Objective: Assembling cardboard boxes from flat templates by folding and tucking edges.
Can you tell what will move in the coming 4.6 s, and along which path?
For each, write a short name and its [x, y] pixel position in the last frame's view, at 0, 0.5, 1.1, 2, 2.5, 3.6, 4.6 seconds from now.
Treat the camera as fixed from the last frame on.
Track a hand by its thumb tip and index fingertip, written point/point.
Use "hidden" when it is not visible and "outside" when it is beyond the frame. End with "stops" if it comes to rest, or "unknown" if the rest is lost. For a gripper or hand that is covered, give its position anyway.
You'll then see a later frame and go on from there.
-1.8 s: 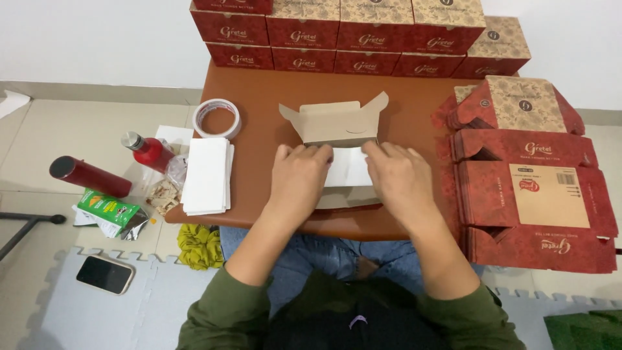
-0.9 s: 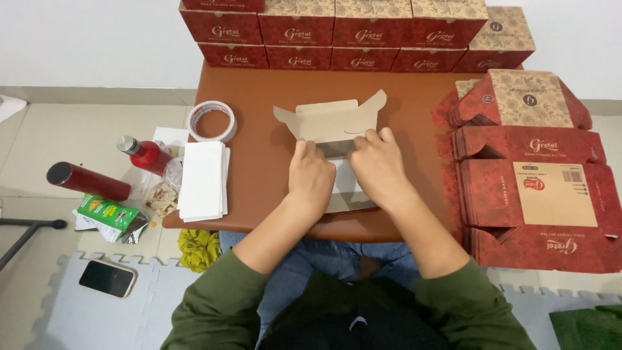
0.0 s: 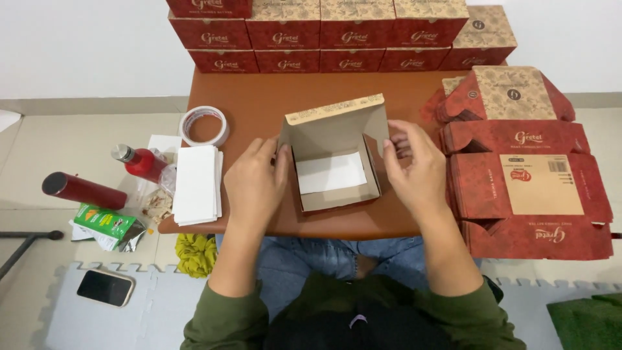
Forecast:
red and tan cardboard box: [334, 165] [340, 165] [342, 169] [349, 175] [346, 177] [482, 104] [514, 7]
left hand: [285, 148]/[280, 145] [280, 157]/[283, 133] [300, 184]/[289, 143] [321, 217]/[320, 195] [315, 212]/[317, 207] [381, 205]/[375, 161] [484, 94]/[478, 41]
right hand: [387, 142]/[389, 121] [389, 149]/[388, 126] [384, 174]/[384, 139] [384, 204]/[385, 183] [391, 203]/[382, 200] [516, 146]/[510, 146] [530, 37]/[530, 27]

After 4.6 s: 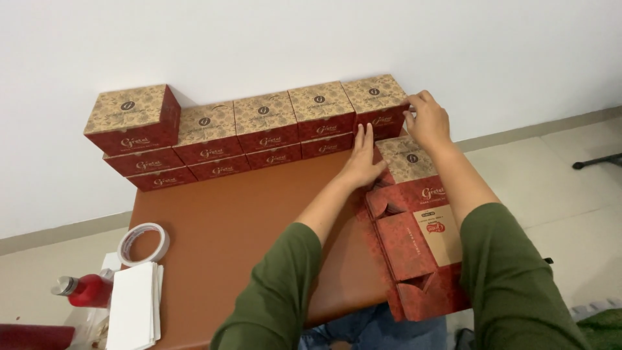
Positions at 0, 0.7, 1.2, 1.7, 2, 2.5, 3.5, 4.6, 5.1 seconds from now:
flat red and tan box template: [435, 218] [435, 218] [435, 218] [435, 218] [435, 218] [447, 207] [287, 254] [265, 235] [269, 231]
left hand: [385, 164]/[368, 124] [391, 218]/[390, 187] [400, 298]/[394, 244] [417, 309]/[398, 233] [416, 301]/[396, 232] [411, 299]/[384, 228] [252, 316]/[247, 277] [235, 297]/[230, 288] [227, 282]/[230, 273]
right hand: [408, 114]/[405, 107] [402, 175]/[401, 142] [428, 285]/[434, 251] [423, 310]/[420, 267] [426, 308]/[422, 273] [464, 282]/[454, 257] [348, 298]/[363, 260] [317, 270]/[319, 265] [277, 297]/[286, 258]

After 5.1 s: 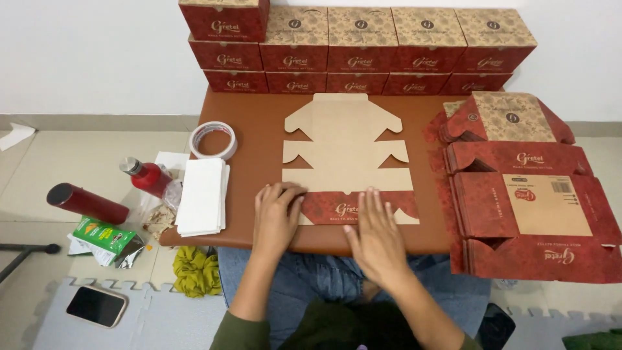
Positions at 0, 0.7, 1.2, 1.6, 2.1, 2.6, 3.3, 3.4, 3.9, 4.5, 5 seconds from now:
flat red and tan box template: [347, 165] [346, 164] [349, 165] [348, 165] [355, 210] [350, 192] [352, 189] [351, 188] [344, 189] [350, 190] [339, 189]
left hand: [303, 201]/[307, 194] [292, 199]/[303, 190] [288, 201]/[287, 167] [287, 203]/[300, 174] [274, 264]/[304, 240] [299, 199]/[287, 182] [296, 196]/[284, 179] [296, 196]/[284, 179] [291, 181]/[283, 171] [324, 133]/[326, 123] [360, 211]/[351, 176]
right hand: [347, 228]/[362, 194] [377, 230]/[392, 197] [294, 235]/[298, 195] [366, 220]/[380, 190] [435, 277]/[411, 245] [401, 208]/[429, 180] [312, 207]/[319, 175] [337, 206]/[348, 176] [391, 203]/[389, 184] [359, 244]/[367, 218] [361, 247]/[391, 204]

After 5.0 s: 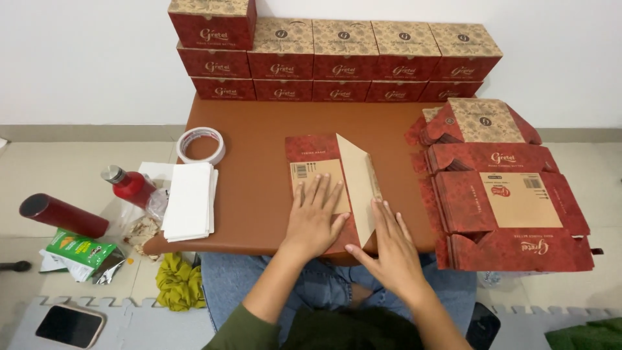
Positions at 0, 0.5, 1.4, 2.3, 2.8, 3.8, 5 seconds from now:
flat red and tan box template: [328, 192] [329, 195] [328, 193] [343, 191] [326, 194] stops
left hand: [350, 213]/[339, 180] [351, 214]/[342, 183] [349, 215]/[342, 185] [329, 207]/[319, 195] [300, 221]/[296, 199] [297, 201]/[304, 185] [293, 205]/[309, 191]
right hand: [352, 248]/[379, 205] [345, 177]/[362, 152] [361, 194]/[367, 171] [396, 199]/[389, 191] [340, 217]/[354, 169] [327, 169]/[342, 145] [322, 160]/[337, 138]

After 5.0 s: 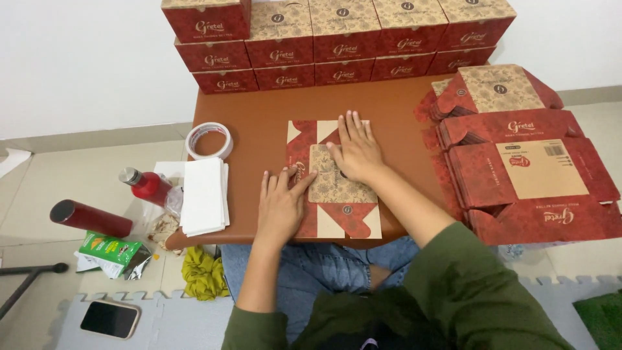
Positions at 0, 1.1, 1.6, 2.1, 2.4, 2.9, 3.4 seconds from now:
flat red and tan box template: [333, 179] [333, 177] [331, 165] [339, 140] [343, 141] [344, 143] [347, 155]
left hand: [300, 191]/[316, 175] [302, 189]/[316, 173] [294, 189]/[290, 156] [353, 211]/[362, 189] [322, 192]/[308, 154] [327, 196]/[318, 157] [348, 233]/[334, 217]
right hand: [328, 144]/[341, 119] [328, 138]/[346, 112] [354, 196]/[353, 173] [377, 109]/[381, 84] [383, 170]/[376, 145] [392, 177]/[380, 158] [405, 216]/[390, 217]

